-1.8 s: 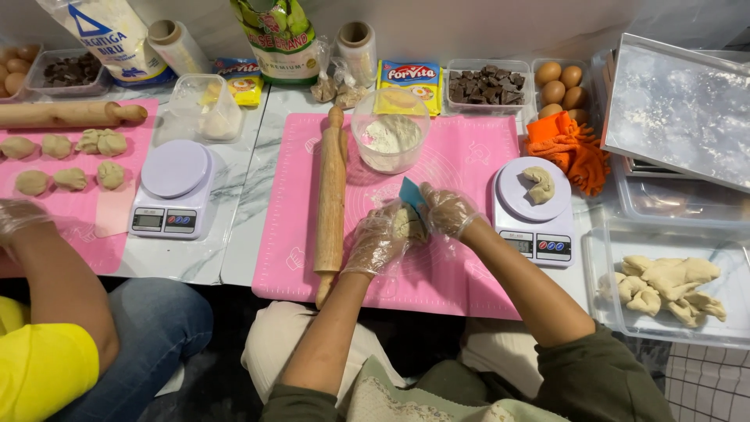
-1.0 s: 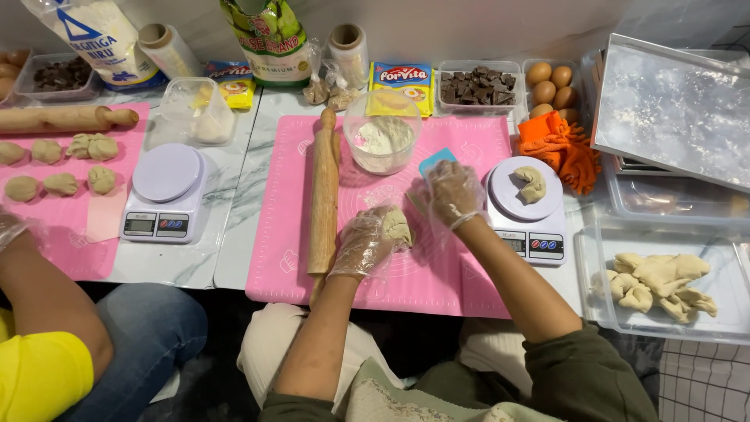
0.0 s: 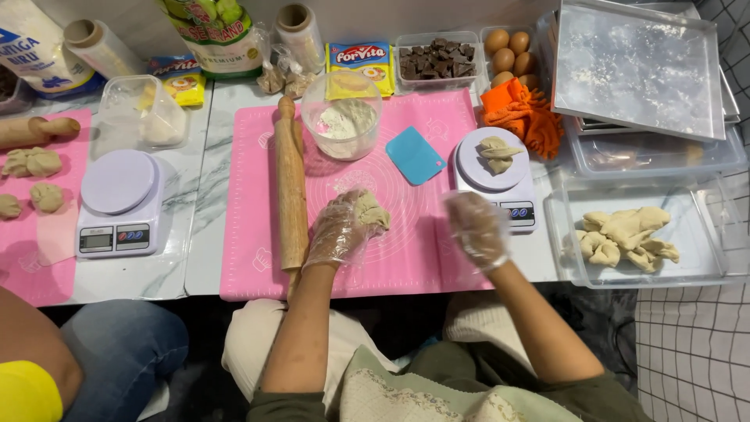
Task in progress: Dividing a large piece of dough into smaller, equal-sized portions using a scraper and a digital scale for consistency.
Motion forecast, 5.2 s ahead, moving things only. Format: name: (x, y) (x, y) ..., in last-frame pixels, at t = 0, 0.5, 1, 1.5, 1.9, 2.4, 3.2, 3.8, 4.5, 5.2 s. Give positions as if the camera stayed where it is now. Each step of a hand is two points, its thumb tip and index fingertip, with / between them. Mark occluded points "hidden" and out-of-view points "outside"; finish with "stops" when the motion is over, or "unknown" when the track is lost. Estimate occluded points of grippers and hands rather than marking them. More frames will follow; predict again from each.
left hand: (382, 229)/(363, 194) (383, 231)/(363, 197) (382, 230)/(363, 197) (383, 229)/(364, 198) (377, 224)/(360, 186) (369, 214)/(364, 204) (356, 230)/(349, 204) (360, 227)/(352, 205) (359, 231)/(348, 201) (359, 230)/(352, 206)
right hand: (452, 197)/(449, 198) (393, 205)/(398, 199) (485, 154)/(484, 149) (471, 159)/(474, 159) (377, 215)/(376, 209) (383, 212)/(389, 216) (371, 213)/(375, 224) (499, 143)/(504, 140) (575, 144)/(573, 141) (485, 140)/(493, 128)

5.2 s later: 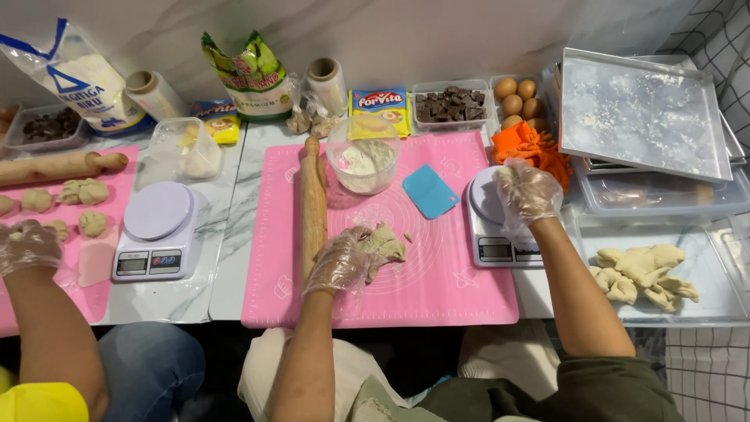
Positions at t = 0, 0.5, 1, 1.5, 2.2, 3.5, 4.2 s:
blue plastic dough scraper: (430, 191) (430, 191) (430, 191) (430, 191) (417, 190) (378, 220) (371, 230)
small dough portion: (509, 178) (510, 167) (498, 157) (461, 154) (451, 174) stops
left hand: (380, 259)/(374, 236) (380, 255)/(372, 232) (378, 257)/(373, 234) (375, 260)/(371, 237) (384, 264)/(366, 238) (373, 262)/(368, 246) (376, 274)/(365, 248)
right hand: (499, 176)/(507, 165) (500, 142)/(512, 154) (519, 115)/(498, 140) (447, 152)/(461, 148) (426, 208)/(439, 184) (384, 223)/(385, 204) (379, 242)/(372, 210)

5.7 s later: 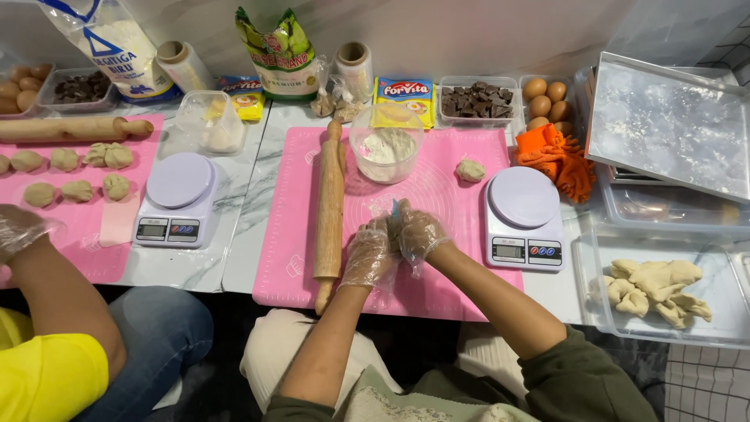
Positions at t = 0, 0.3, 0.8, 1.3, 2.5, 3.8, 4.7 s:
blue plastic dough scraper: (396, 218) (442, 196) (454, 206) (454, 206) (454, 206) (439, 203) (423, 208)
large lump of dough: (386, 233) (380, 231) (380, 236) (385, 237) (389, 241) (372, 245) (400, 237)
small dough portion: hidden (409, 224) (401, 226) (403, 214) (531, 192) (531, 198) (531, 198)
left hand: (387, 264)/(385, 234) (392, 251)/(375, 226) (387, 252)/(378, 234) (412, 255)/(388, 202) (421, 242)/(409, 215) (432, 276)/(419, 243) (404, 250)/(394, 227)
right hand: (405, 233)/(406, 209) (429, 201)/(440, 187) (401, 217)/(400, 193) (405, 224)/(410, 212) (526, 192)/(535, 182) (438, 223)/(441, 191) (422, 212)/(431, 182)

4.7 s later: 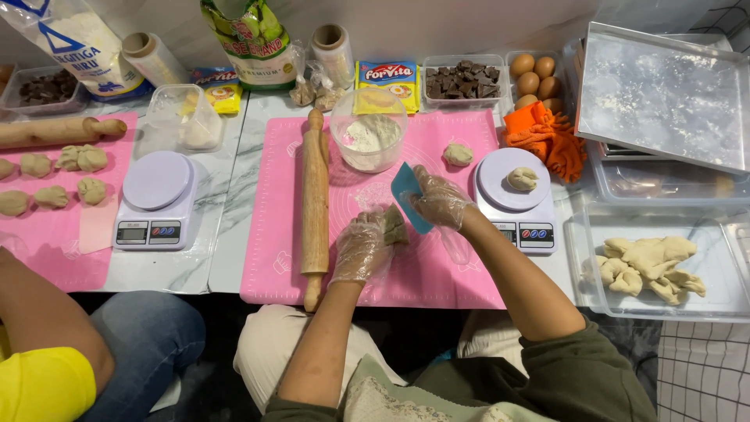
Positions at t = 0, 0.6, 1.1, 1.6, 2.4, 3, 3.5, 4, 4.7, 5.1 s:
blue plastic dough scraper: (410, 196) (402, 203) (390, 205) (386, 204) (397, 207) (401, 218) (388, 228) (415, 202) (378, 198) (397, 195)
large lump of dough: (389, 226) (389, 227) (387, 229) (380, 226) (387, 227) (381, 227) (382, 226) (384, 225) (379, 230) (373, 230)
left hand: (393, 240)/(382, 217) (394, 247)/(378, 218) (382, 248)/(369, 216) (375, 258)/(369, 219) (391, 236)/(377, 219) (373, 246)/(376, 215) (375, 245)/(375, 219) (380, 246)/(371, 216) (379, 252)/(368, 223) (375, 251)/(364, 224)
right hand: (409, 200)/(418, 168) (402, 206)/(411, 176) (386, 204)/(395, 185) (385, 226)/(387, 189) (390, 205)/(398, 180) (416, 222)/(411, 211) (407, 231)/(400, 215) (409, 202)/(414, 184) (381, 207)/(380, 181) (421, 185)/(416, 169)

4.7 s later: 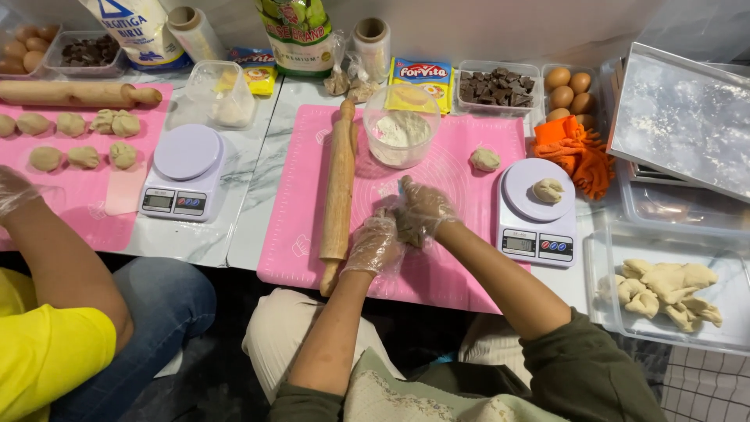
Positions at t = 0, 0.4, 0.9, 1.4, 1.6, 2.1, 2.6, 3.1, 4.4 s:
blue plastic dough scraper: (404, 195) (425, 194) (454, 192) stops
small dough portion: (547, 190) (547, 190) (547, 190) (547, 190) (551, 188) (553, 190) (553, 190) (553, 190) (570, 164)
left hand: (399, 247)/(390, 218) (397, 246)/(388, 218) (398, 242)/(389, 223) (409, 241)/(397, 211) (416, 244)/(402, 211) (416, 245)/(400, 209) (416, 245)/(399, 209) (416, 250)/(400, 203) (406, 242)/(396, 212)
right hand: (406, 204)/(407, 178) (450, 186)/(446, 170) (421, 224)/(413, 216) (529, 190)/(540, 169) (537, 188)/(547, 171) (580, 183)/(577, 165) (588, 202)/(590, 188) (708, 241)/(704, 207) (580, 125)/(575, 146)

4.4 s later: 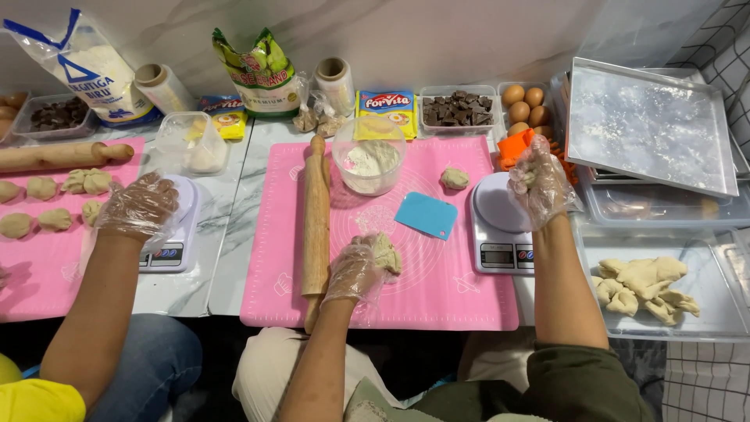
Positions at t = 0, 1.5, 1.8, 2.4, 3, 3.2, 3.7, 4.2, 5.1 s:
blue plastic dough scraper: (425, 216) (418, 213) (421, 197) (413, 229) (403, 224) (400, 226) (394, 223) (391, 223) (377, 235)
small dough portion: (530, 177) (464, 165) stops
left hand: (386, 269)/(373, 240) (391, 285)/(370, 244) (400, 276)/(379, 239) (396, 262)/(382, 237) (396, 258)/(384, 232) (395, 256)/(386, 234) (389, 266)/(385, 237) (392, 263)/(386, 240) (397, 260)/(393, 233)
right hand: (532, 140)/(531, 160) (421, 241)/(422, 212) (434, 219)/(433, 205) (414, 229)/(419, 219) (401, 220)/(404, 218) (391, 224)/(397, 221) (387, 233)/(397, 216) (388, 237)/(399, 222) (374, 226)/(384, 229)

